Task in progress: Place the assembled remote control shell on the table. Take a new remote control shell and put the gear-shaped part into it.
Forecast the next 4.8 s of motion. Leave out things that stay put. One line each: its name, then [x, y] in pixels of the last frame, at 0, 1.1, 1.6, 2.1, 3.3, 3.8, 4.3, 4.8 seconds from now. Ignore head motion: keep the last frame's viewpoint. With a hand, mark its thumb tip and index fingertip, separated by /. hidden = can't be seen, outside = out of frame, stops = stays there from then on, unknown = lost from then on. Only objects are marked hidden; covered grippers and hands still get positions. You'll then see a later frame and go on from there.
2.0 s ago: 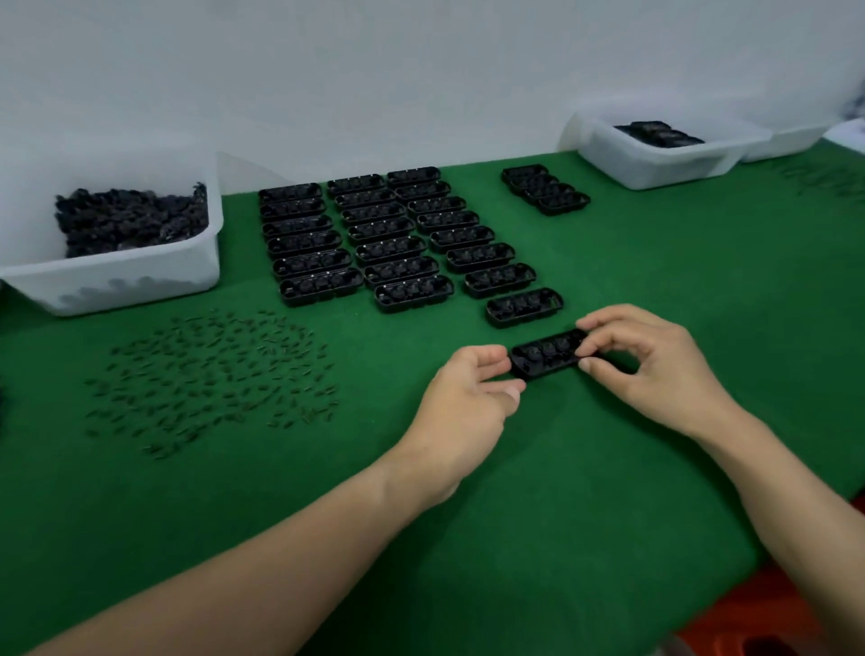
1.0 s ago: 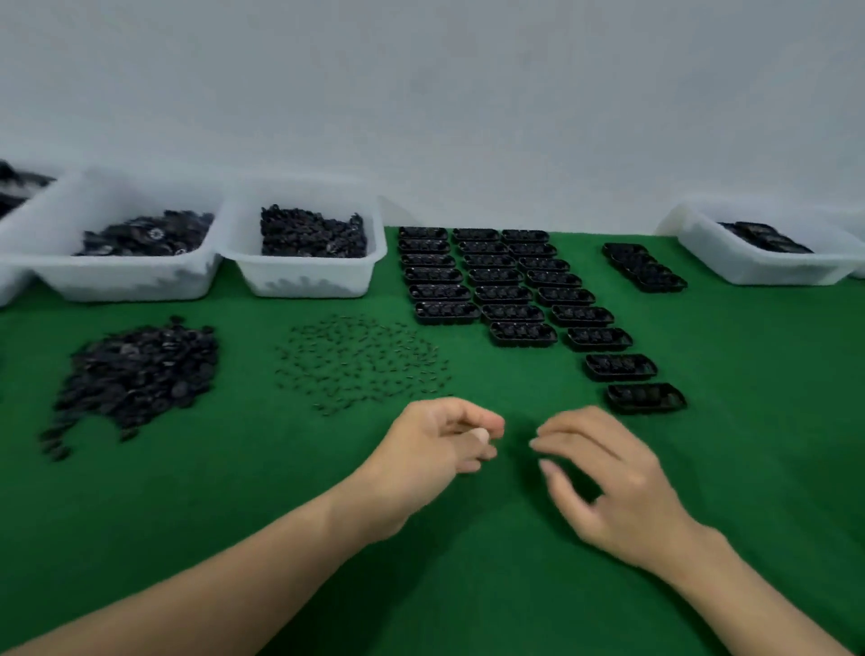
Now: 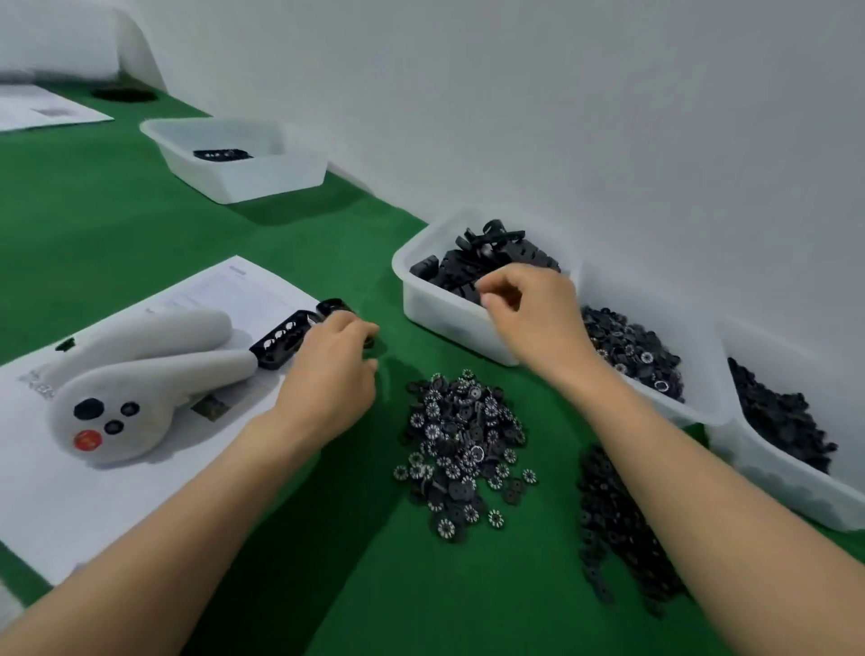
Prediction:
black remote control shell: hidden hidden [495, 263] [480, 549] outside outside outside outside
small black gear wheel: hidden hidden hidden hidden [503, 545] [494, 563] [445, 626] [454, 643]
left hand: [371, 352]/[372, 319] [438, 344]/[433, 315] [446, 360]/[443, 331] [483, 613]/[473, 523] outside/[443, 624] outside/[442, 620] stops
right hand: [487, 289]/[472, 283] [496, 310]/[476, 304] [518, 274]/[515, 271] [517, 557]/[506, 562] [490, 551]/[490, 538] [485, 566]/[481, 556] [456, 648]/[449, 629] [453, 547]/[449, 538]

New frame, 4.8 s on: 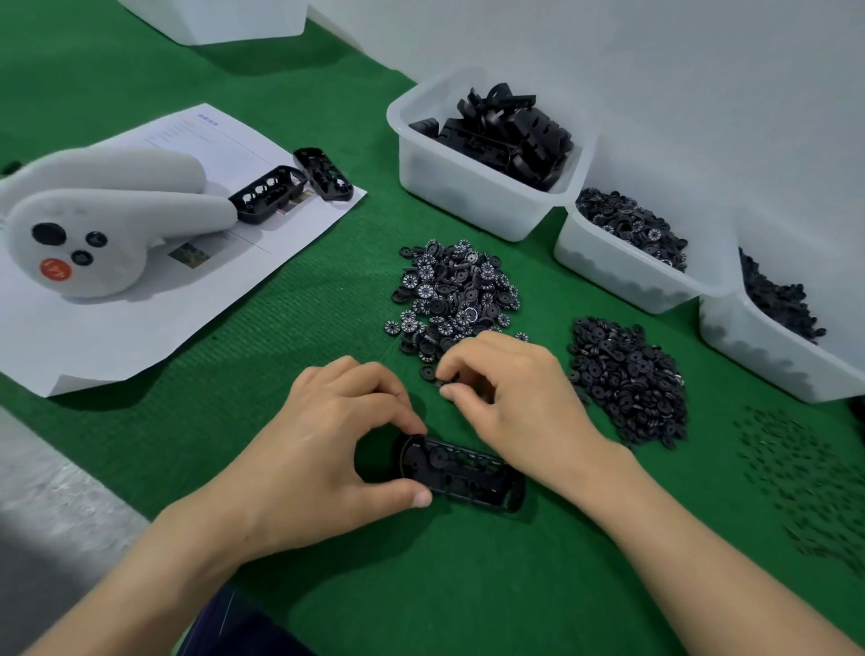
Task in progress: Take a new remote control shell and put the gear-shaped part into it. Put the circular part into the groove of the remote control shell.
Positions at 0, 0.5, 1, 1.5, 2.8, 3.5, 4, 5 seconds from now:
black remote control shell: [462, 473] [462, 472] [454, 472] [454, 471] [459, 471] [601, 536] [646, 555] [617, 543]
small black gear wheel: [443, 383] [478, 411] [463, 460] [461, 463] [637, 536] [637, 536] [637, 536] hidden
small black gear wheel: hidden hidden [476, 404] [476, 404] [485, 469] [656, 547] [656, 547] hidden
small black disc: hidden hidden hidden hidden hidden hidden [631, 449] [612, 523]
left hand: [443, 498]/[433, 442] [442, 499]/[432, 442] [442, 500]/[432, 443] [443, 497]/[431, 443] [444, 500]/[433, 444] [597, 559]/[577, 484] [639, 591]/[608, 520] [632, 573]/[592, 510]
right hand: [443, 390]/[439, 381] [475, 421]/[479, 416] [465, 464]/[455, 453] [465, 463]/[452, 453] [486, 473]/[483, 466] [659, 490]/[662, 480] [619, 455]/[627, 456] [608, 527]/[594, 516]

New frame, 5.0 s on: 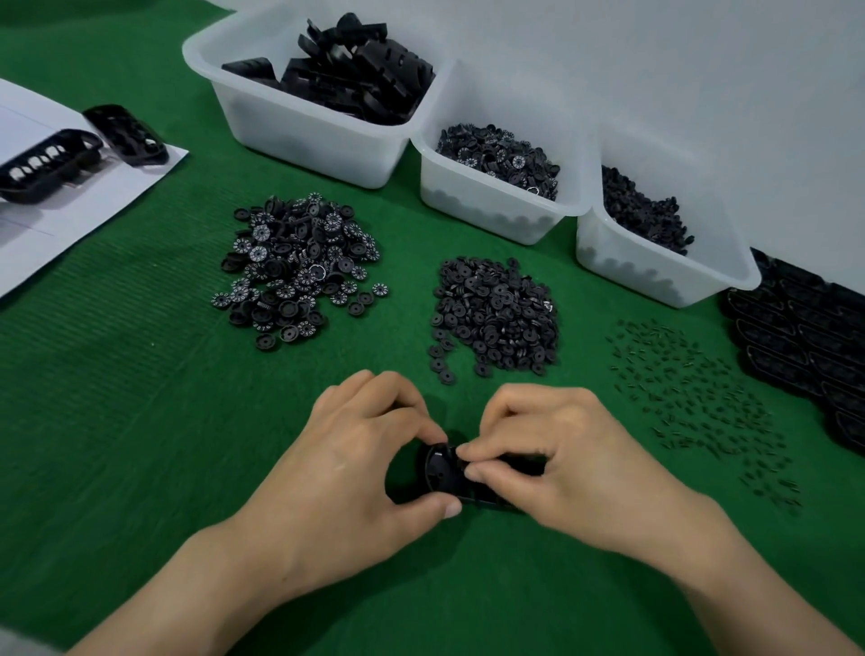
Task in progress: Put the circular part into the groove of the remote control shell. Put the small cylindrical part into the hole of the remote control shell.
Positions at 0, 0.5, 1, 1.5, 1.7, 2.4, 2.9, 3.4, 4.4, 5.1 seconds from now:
black remote control shell: [466, 480] [480, 476] [483, 478] [477, 476] [475, 478] [482, 475] [478, 476] [484, 478] [705, 553] [699, 544]
small black disc: hidden [464, 403] [498, 433] [484, 467] [479, 469] [747, 542] stops
small black disc: hidden hidden hidden hidden hidden [490, 381] [506, 472] [776, 553] stops
left hand: [471, 507]/[450, 452] [469, 506]/[451, 449] [469, 507]/[451, 448] [467, 503]/[447, 448] [466, 506]/[447, 450] [467, 507]/[449, 449] [468, 503]/[448, 447] [473, 505]/[449, 448] [706, 576]/[669, 515] [695, 570]/[651, 511]
right hand: [462, 466]/[449, 458] [459, 410]/[461, 406] [489, 443]/[484, 433] [491, 466]/[473, 456] [486, 470]/[469, 459] [485, 387]/[491, 388] [514, 477]/[504, 461] [536, 461]/[508, 451] [678, 447]/[679, 448] [659, 431]/[657, 441]

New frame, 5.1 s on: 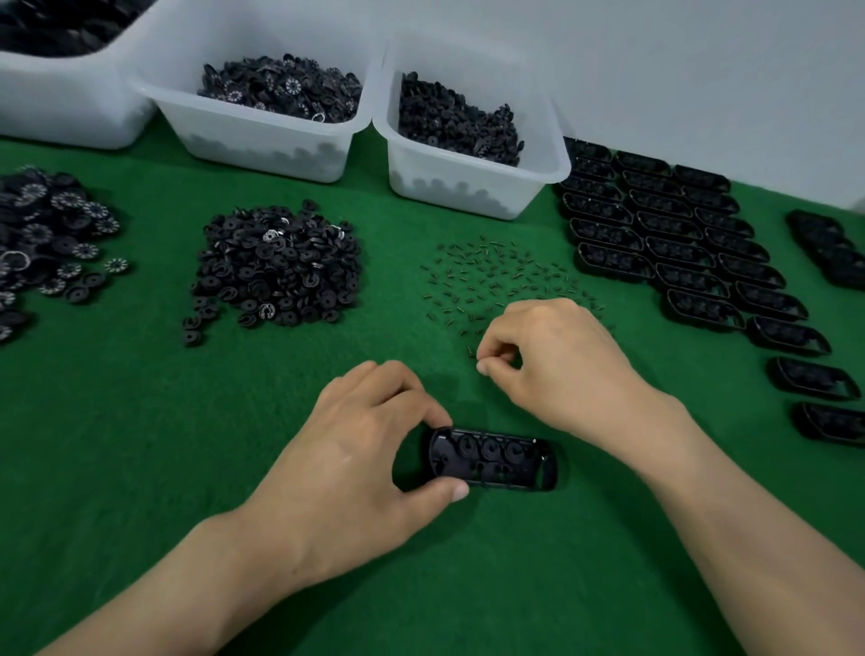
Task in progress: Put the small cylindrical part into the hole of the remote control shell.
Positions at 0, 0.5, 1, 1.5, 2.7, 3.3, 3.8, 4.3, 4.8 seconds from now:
black remote control shell: [491, 459] [468, 458] [466, 457] [484, 455] [479, 455] [488, 454] stops
tiny cylindrical pin: [478, 361] [464, 441] [467, 438] hidden hidden hidden hidden hidden hidden
tiny cylindrical pin: hidden hidden hidden hidden hidden hidden [481, 337] [509, 435] [510, 442]
right hand: [471, 350]/[472, 361] [468, 440]/[464, 441] [470, 441]/[471, 443] [491, 412]/[481, 412] [496, 451]/[493, 452] [511, 408]/[500, 410] [481, 331]/[478, 342] [509, 439]/[506, 440] [511, 443]/[507, 442]

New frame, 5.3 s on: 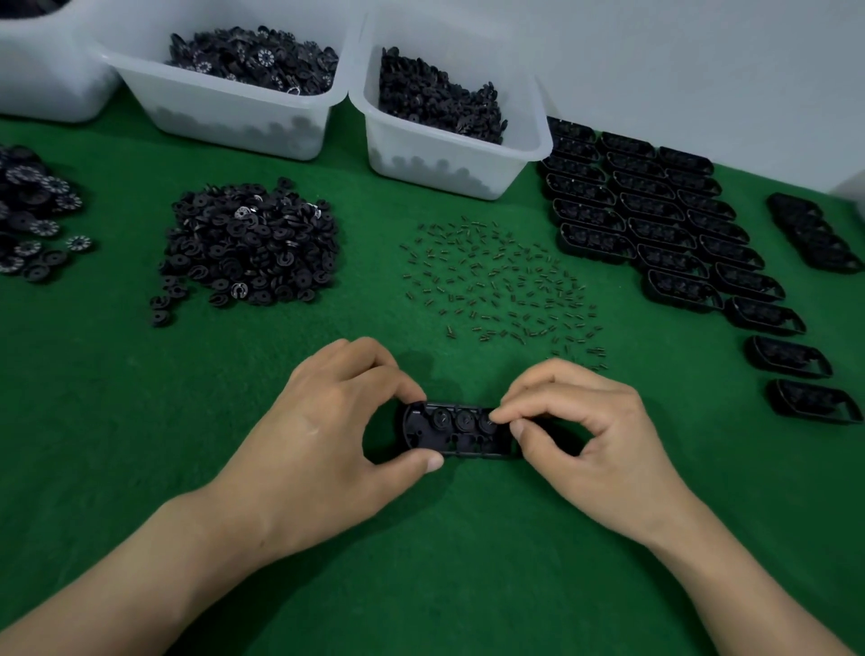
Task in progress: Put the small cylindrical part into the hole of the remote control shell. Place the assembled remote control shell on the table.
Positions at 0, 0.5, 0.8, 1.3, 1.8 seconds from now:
black remote control shell: [465, 430] [508, 448] [649, 451] [710, 348] [711, 328]
left hand: [448, 461]/[427, 416] [506, 486]/[477, 408] [614, 474]/[620, 392] [692, 381]/[707, 333] [696, 362]/[710, 313]
right hand: [512, 418]/[489, 418] [541, 477]/[546, 470] [677, 477]/[670, 471] [717, 375]/[724, 374] [725, 353]/[730, 342]

